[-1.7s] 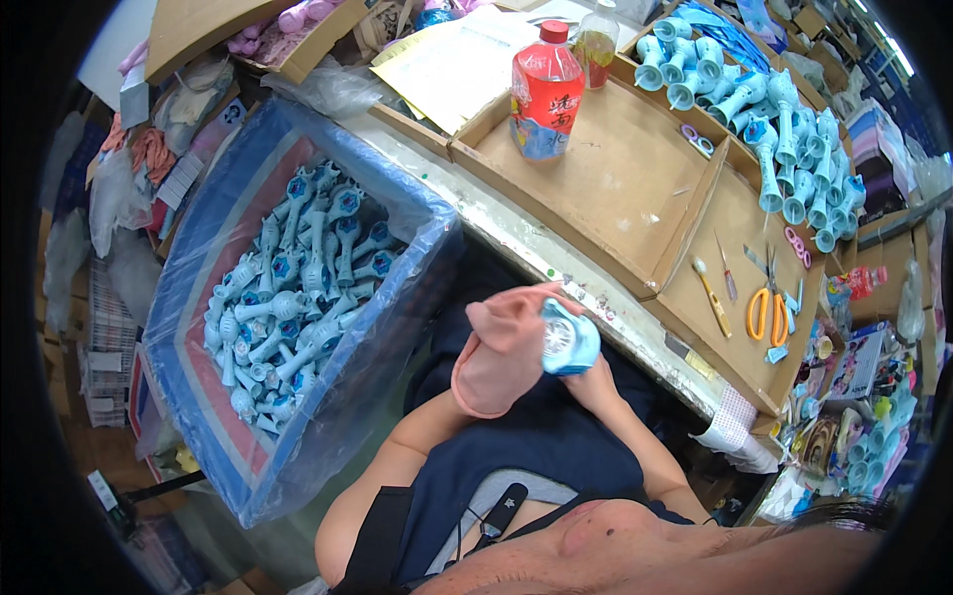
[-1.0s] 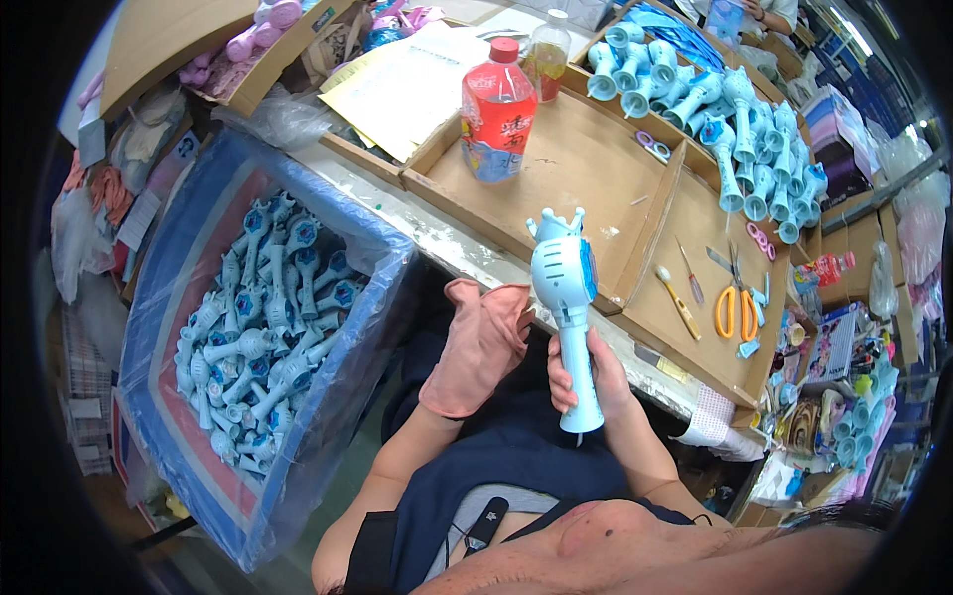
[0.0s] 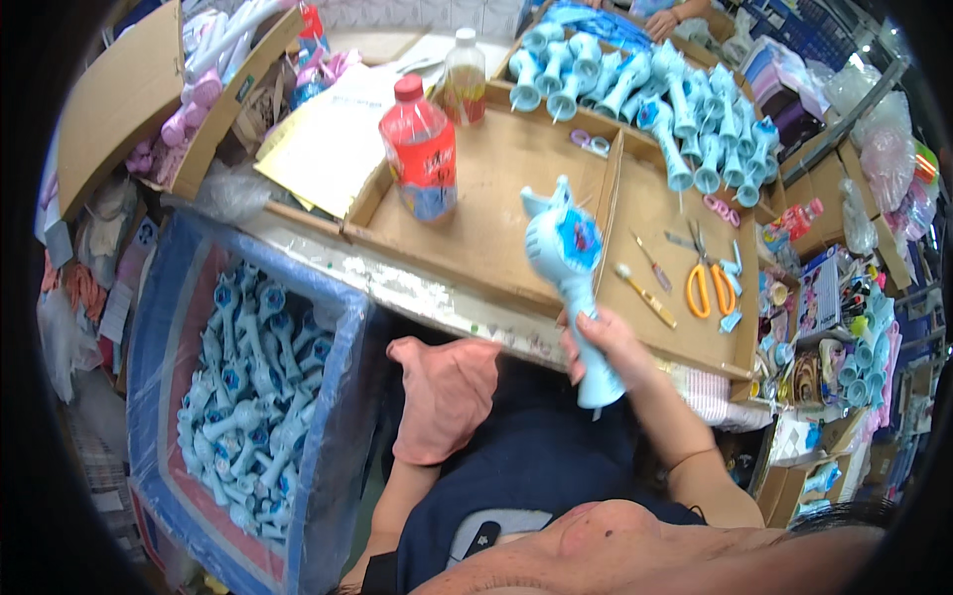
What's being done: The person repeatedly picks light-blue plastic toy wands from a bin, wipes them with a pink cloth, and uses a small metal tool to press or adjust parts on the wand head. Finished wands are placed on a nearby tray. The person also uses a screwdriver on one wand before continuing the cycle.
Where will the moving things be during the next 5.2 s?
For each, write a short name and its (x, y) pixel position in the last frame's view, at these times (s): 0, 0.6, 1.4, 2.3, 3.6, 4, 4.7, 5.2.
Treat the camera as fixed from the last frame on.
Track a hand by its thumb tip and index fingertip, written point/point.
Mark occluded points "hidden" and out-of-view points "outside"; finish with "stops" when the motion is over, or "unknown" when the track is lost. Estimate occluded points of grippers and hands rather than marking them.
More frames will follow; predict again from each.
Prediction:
light-blue toy wand: (576, 295) (622, 52) hidden hidden (603, 58) stops
pink cloth: (442, 394) (399, 451) (235, 374) (247, 357) (228, 386) (209, 478) (250, 514) (252, 504)
red-labeled plastic bottle: (421, 155) (421, 155) (421, 155) (251, 199) (384, 150) (408, 142) (406, 157) (406, 157)
left hand: (459, 360)/(457, 356) (426, 415)/(424, 408) (244, 351)/(243, 360) (222, 352)/(234, 358) (198, 349)/(228, 329) (154, 422)/(170, 398) (222, 493)/(233, 473) (229, 445)/(247, 433)
right hand: (569, 311)/(556, 319) (604, 71)/(611, 81) (404, 132)/(427, 87) (268, 221)/(227, 230) (378, 184)/(420, 134) (395, 161)/(454, 120) (299, 357)/(293, 357) (292, 354)/(285, 349)

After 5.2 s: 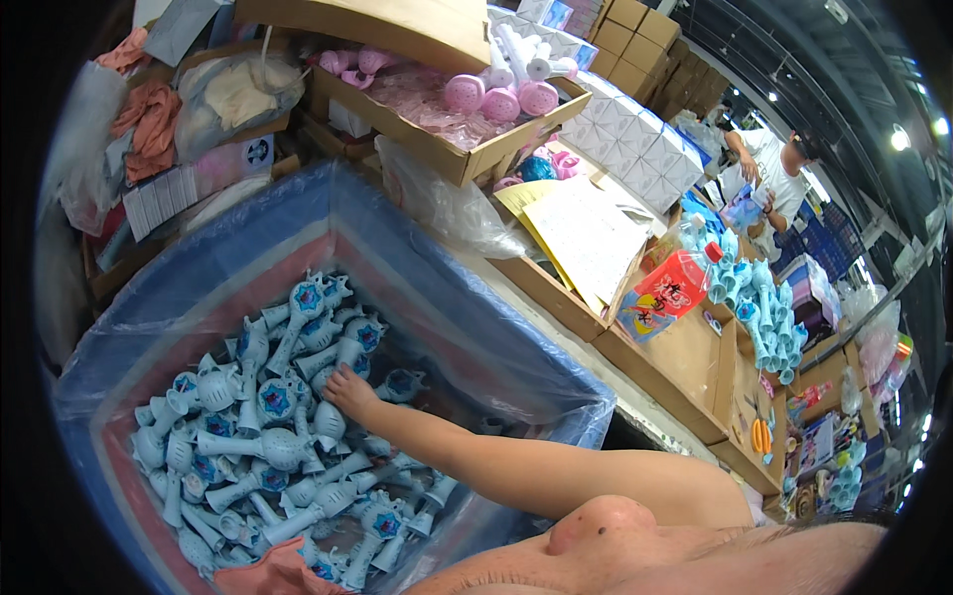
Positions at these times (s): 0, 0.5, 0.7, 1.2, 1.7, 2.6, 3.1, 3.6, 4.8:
light-blue toy wand: (331, 408) (369, 418) (372, 388) (628, 486) (634, 466) (630, 467) (640, 456) (650, 491) (654, 479)
pink cloth: (276, 574) (252, 574) (231, 580) (588, 550) (630, 484) (611, 453) (634, 482) (624, 465) (654, 495)
left hand: (264, 489)/(291, 480) (229, 498)/(253, 489) (188, 536)/(209, 517) (632, 472)/(633, 448) (671, 427)/(650, 406) (640, 409)/(639, 403) (642, 415)/(665, 409) (645, 428)/(650, 420) (690, 455)/(667, 433)
right hand: (341, 401)/(332, 392) (365, 419)/(379, 414) (390, 417)/(392, 435) (631, 522)/(612, 510) (612, 511)/(610, 500) (615, 491)/(605, 499) (619, 496)/(621, 491) (651, 520)/(653, 510) (626, 511)/(631, 488)

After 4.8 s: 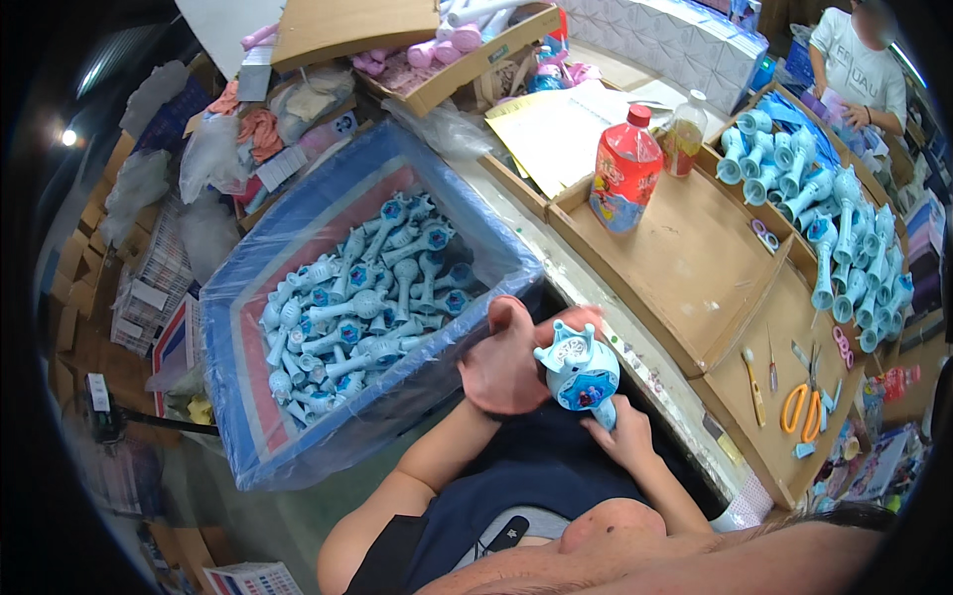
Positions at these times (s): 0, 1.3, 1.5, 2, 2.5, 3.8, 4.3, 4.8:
light-blue toy wand: (587, 384) (557, 361) (555, 361) (553, 344) (596, 355) (626, 351) (620, 358) (579, 385)
pink cloth: (503, 364) (492, 360) (508, 350) (512, 355) (550, 381) (571, 415) (563, 406) (549, 399)
left hand: (546, 335)/(573, 320) (507, 305)/(545, 301) (491, 295)/(555, 291) (531, 303)/(586, 307) (596, 374)/(610, 370) (622, 418)/(621, 418) (622, 400)/(623, 414) (565, 349)/(614, 381)
right hand: (582, 423)/(602, 401) (556, 413)/(575, 402) (540, 426)/(548, 420) (588, 407)/(551, 408) (639, 309)/(647, 275) (684, 315)/(640, 295) (671, 328)/(635, 299) (590, 386)/(619, 325)

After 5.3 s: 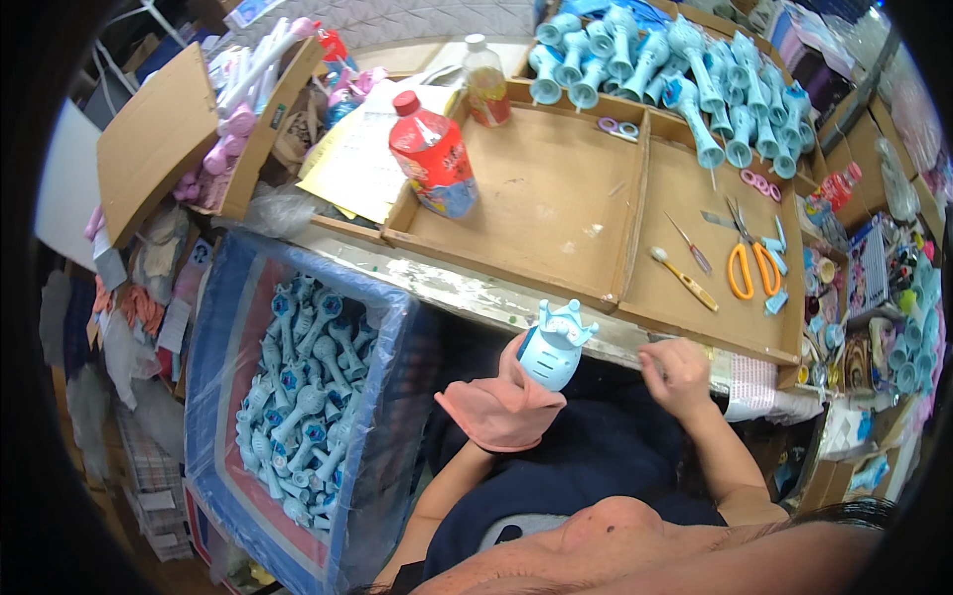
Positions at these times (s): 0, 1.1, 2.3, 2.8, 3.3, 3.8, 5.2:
light-blue toy wand: (545, 366) (568, 358) (568, 383) (574, 359) (575, 359) (578, 354) (579, 350)
pink cloth: (500, 411) (531, 402) (513, 388) (537, 397) (540, 399) (543, 395) (545, 393)
small flat metal blade: (643, 354) (617, 319) (642, 312) (630, 315) (616, 309) (625, 306) (618, 298)
left hand: (558, 369)/(548, 325) (588, 392)/(548, 324) (569, 369)/(579, 350) (585, 381)/(559, 314) (591, 376)/(557, 313) (590, 369)/(568, 309) (593, 371)/(585, 313)
right hand: (640, 358)/(645, 350) (618, 325)/(630, 322) (650, 295)/(639, 299) (638, 319)/(645, 312) (617, 314)/(628, 310) (626, 303)/(635, 301) (620, 306)/(627, 303)

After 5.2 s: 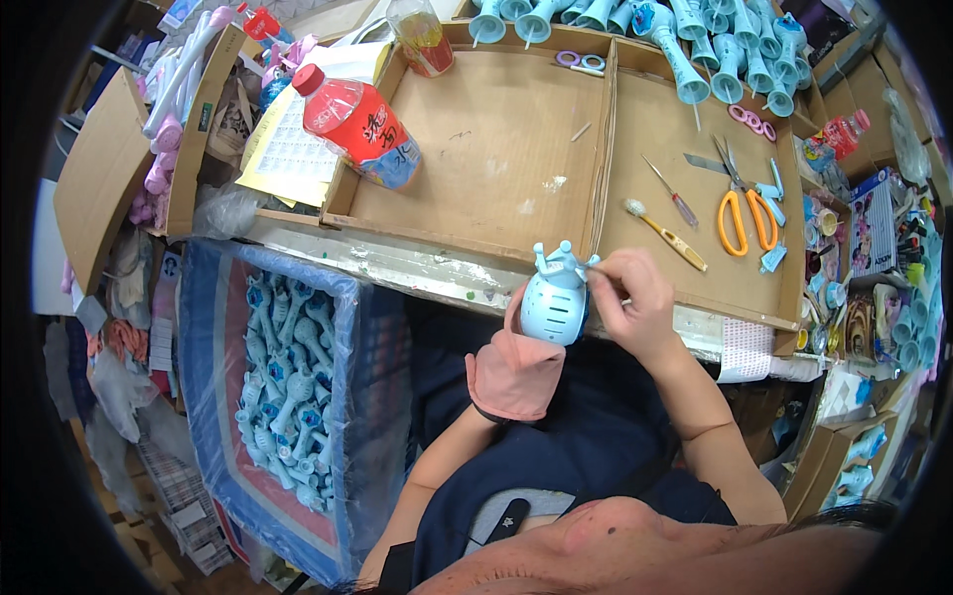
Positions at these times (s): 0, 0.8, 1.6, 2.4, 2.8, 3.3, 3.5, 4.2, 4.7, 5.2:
light-blue toy wand: (548, 324) (552, 325) (553, 322) (530, 359) (441, 302) (449, 307) (458, 303) (463, 305) (420, 324) (421, 322)
pink cloth: (514, 375) (517, 373) (517, 370) (481, 386) (425, 354) (434, 367) (444, 366) (466, 364) (429, 371) (433, 371)
small flat metal blade: (587, 266) (591, 275) (623, 245) (627, 300) stops
small screwdriver: (675, 195) (675, 195) (675, 195) (675, 195) (675, 195) (675, 195) (675, 195) (675, 195) (679, 188) (557, 386)
left hand: (565, 348)/(552, 280) (568, 348)/(530, 276) (559, 343)/(537, 279) (532, 348)/(502, 321) (391, 304)/(449, 284) (385, 298)/(460, 283) (415, 289)/(478, 281) (507, 335)/(510, 310) (376, 336)/(464, 333) (377, 344)/(469, 335)
right hand: (590, 275)/(598, 273) (605, 271)/(615, 266) (628, 262)/(637, 259) (543, 376)/(536, 309) (512, 407)/(518, 346) (522, 409)/(522, 350) (558, 358)/(504, 371) (541, 367)/(512, 392) (692, 203)/(705, 194) (609, 380)/(602, 370)

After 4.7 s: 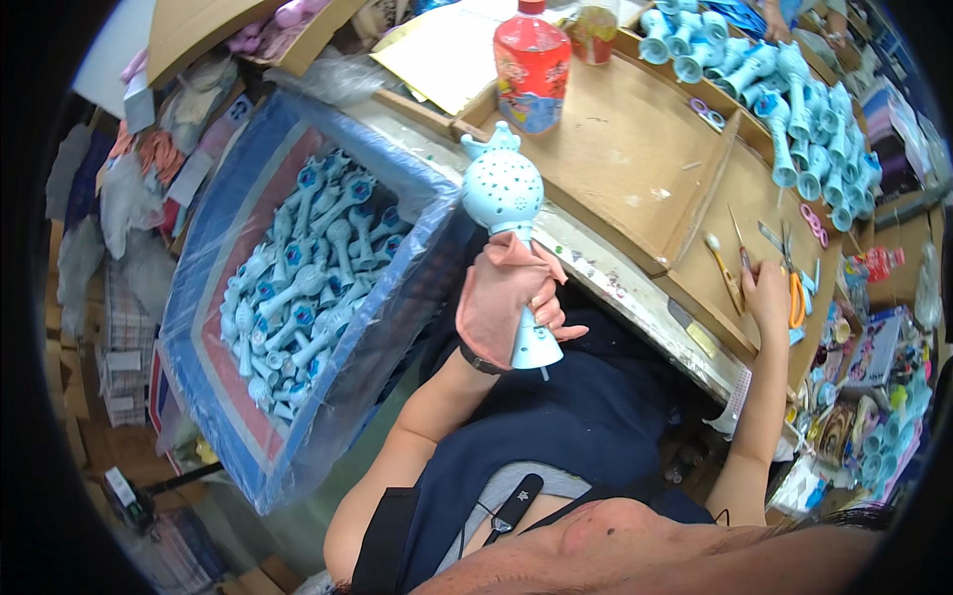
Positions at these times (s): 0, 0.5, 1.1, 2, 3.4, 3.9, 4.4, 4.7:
light-blue toy wand: (515, 250) (513, 250) (518, 250) (520, 257) (531, 264) (520, 277) stops
pink cloth: (502, 296) (501, 300) (507, 301) (503, 309) (516, 316) (503, 322) (506, 329) (502, 331)
small screwdriver: (742, 248) (620, 350) (619, 352) (615, 374) (618, 341) (603, 349) (599, 361) (596, 358)
left hand: (466, 243)/(552, 274) (458, 253)/(552, 280) (461, 253)/(559, 282) (532, 266)/(559, 282) (558, 282)/(564, 298) (547, 297)/(543, 302) (554, 312)/(549, 316) (548, 310)/(544, 316)
right hand: (748, 264)/(759, 263) (661, 363)/(665, 348) (662, 366)/(663, 350) (646, 387)/(644, 380) (626, 345)/(626, 342) (608, 350)/(610, 361) (601, 364)/(606, 368) (594, 368)/(605, 364)

